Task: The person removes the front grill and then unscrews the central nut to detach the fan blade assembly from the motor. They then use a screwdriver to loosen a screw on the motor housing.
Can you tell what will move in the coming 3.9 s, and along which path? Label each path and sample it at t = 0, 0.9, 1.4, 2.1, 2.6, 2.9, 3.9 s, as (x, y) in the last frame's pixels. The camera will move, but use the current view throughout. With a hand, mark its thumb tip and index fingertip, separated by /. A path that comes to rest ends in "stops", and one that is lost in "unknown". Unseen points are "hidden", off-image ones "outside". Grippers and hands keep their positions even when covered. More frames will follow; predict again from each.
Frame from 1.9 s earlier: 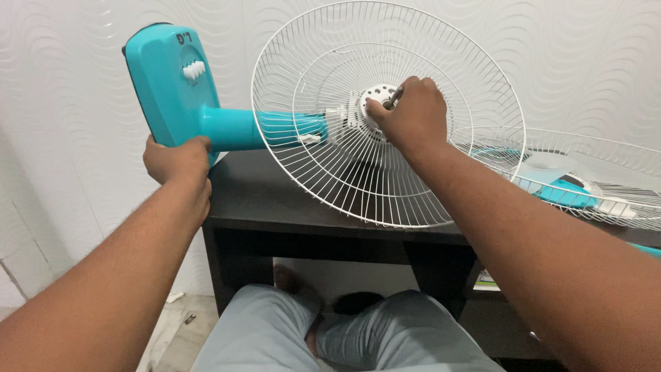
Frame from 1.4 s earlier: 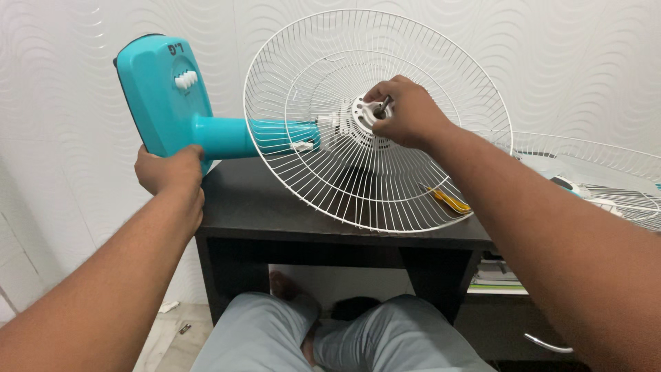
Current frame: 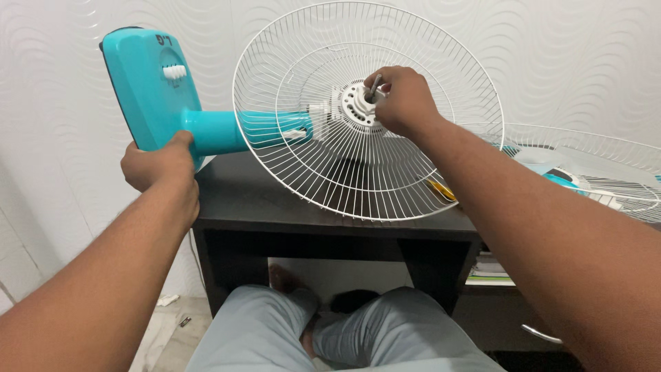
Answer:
white plastic ring nut: (367, 98) (367, 97) (369, 96) (373, 95) (367, 89) (369, 87) (384, 65)
right hand: (376, 104)/(369, 88) (376, 97)/(375, 81) (362, 108)/(377, 82) (358, 107)/(381, 98) (359, 106)/(376, 78) (356, 105)/(380, 86) (371, 81)/(390, 52)

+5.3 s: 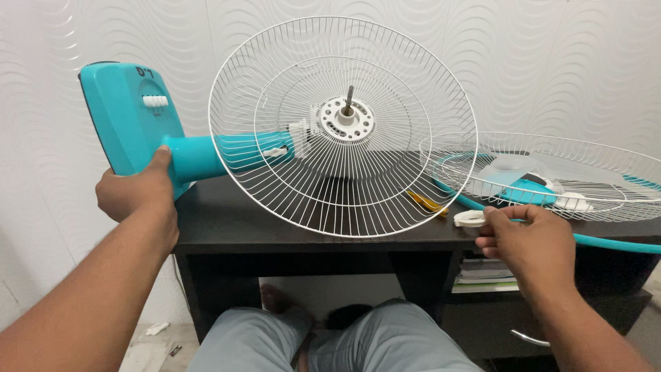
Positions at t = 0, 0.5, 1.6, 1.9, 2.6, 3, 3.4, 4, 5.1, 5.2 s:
white wire rear fan grill: (346, 119) (346, 119) (345, 119) (346, 118) (346, 110) (348, 91) (422, 34) (525, 108) (549, 144) (549, 146)
right hand: (490, 210)/(493, 221) (495, 186)/(481, 219) (424, 204)/(416, 225) (424, 205)/(416, 218) (435, 190)/(422, 199) (449, 180)/(430, 183) (539, 142)/(532, 151) (634, 162)/(592, 186) (637, 171)/(605, 200) (642, 175)/(616, 204)

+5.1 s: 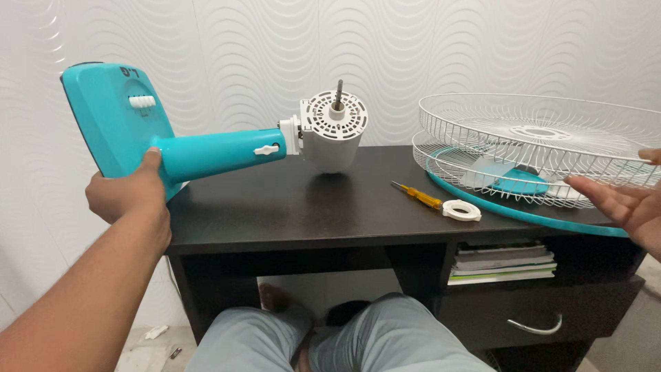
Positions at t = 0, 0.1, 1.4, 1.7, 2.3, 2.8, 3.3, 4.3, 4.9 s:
white wire rear fan grill: (540, 133) (541, 136) (533, 150) (530, 149) (528, 149) (518, 150) stops
white plastic ring nut: (462, 211) (462, 211) (462, 211) (462, 211) (462, 211) (462, 211) (460, 211) (535, 138) (555, 188)
left hand: (157, 155)/(129, 168) (157, 156)/(128, 167) (157, 157)/(128, 168) (156, 159)/(125, 171) (157, 157)/(127, 170) (157, 160)/(127, 172) (158, 161)/(128, 174) (154, 162)/(112, 176) (157, 159)/(117, 171)
right hand: (627, 158)/(597, 188) (632, 161)/(607, 191) (615, 145)/(602, 172) (614, 154)/(606, 176) (611, 149)/(604, 161) (615, 162)/(607, 177) (463, 223)/(467, 208) (545, 148)/(541, 140) (585, 162)/(596, 157)

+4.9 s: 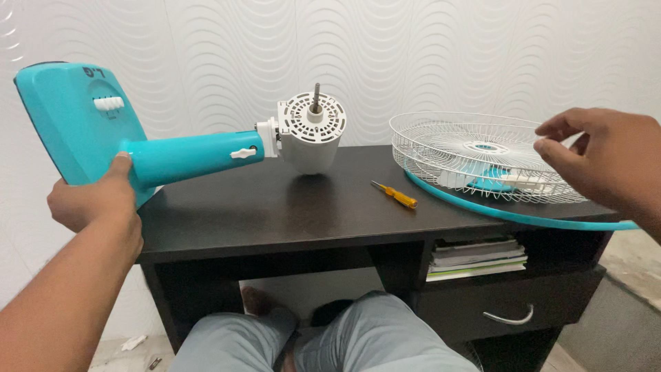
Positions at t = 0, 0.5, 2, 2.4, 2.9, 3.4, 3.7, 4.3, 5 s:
teal table fan body with white motor: (160, 161) (162, 162) (165, 147) (166, 133) (112, 101) (78, 123) (123, 100) (134, 127) (174, 142)
left hand: (123, 163)/(79, 177) (131, 163)/(82, 180) (140, 162)/(97, 166) (142, 152)/(100, 156) (77, 156)/outside (54, 179)/outside (93, 128)/(25, 136) (101, 149)/(14, 162) (122, 130)/(24, 111)
right hand: (545, 157)/(555, 153) (506, 310)/(527, 320) (317, 175)/(335, 134) (332, 169)/(360, 130) (319, 122)/(348, 77) (265, 131)/(296, 73) (292, 133)/(328, 78) (303, 141)/(327, 94) (318, 158)/(340, 117)

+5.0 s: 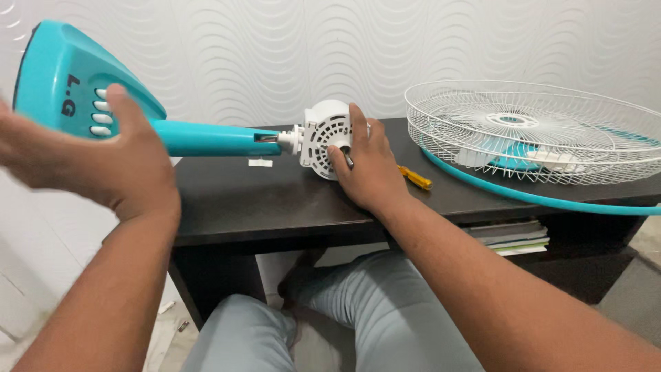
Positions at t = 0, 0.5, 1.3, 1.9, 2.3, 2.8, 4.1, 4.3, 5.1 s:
teal table fan body with white motor: (178, 138) (179, 137) (168, 157) (160, 160) (157, 157) stops
yellow screwdriver: (412, 176) (412, 176) (412, 176) (396, 161) (395, 167) (390, 146) (378, 168) stops
left hand: (122, 125)/(12, 111) (335, 114)/(309, 121) (336, 147)/(306, 156) (339, 145)/(309, 158) (336, 145)/(314, 149) (334, 146)/(316, 154) (337, 147)/(306, 165) stops
right hand: (332, 154)/(358, 108) (337, 153)/(362, 107) (333, 158)/(352, 108) (386, 179)/(400, 149) (392, 178)/(401, 158) (391, 158)/(391, 157) (387, 169)/(373, 182) stops

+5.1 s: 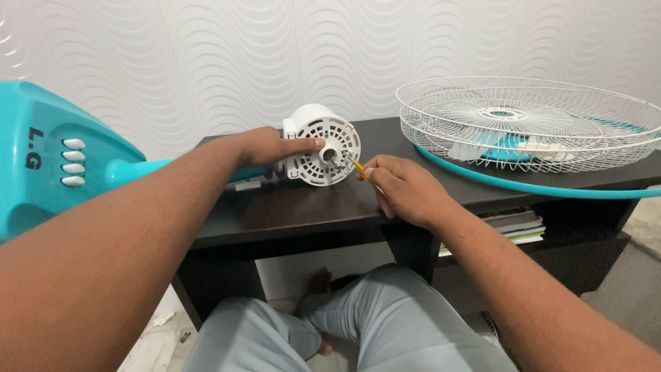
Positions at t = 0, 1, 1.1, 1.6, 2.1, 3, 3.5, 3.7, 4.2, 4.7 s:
yellow screwdriver: (362, 170) (354, 164) (360, 168) (372, 168) (371, 166) (380, 171) (379, 171) (372, 171) stops
right hand: (372, 170)/(362, 184) (357, 165)/(368, 174) (364, 155)/(367, 178) (363, 169)/(376, 167) (368, 164)/(372, 163) (367, 161)/(375, 167) (371, 162)/(378, 164) (369, 172)/(373, 164) (369, 174)/(375, 167) (367, 177)/(373, 167)

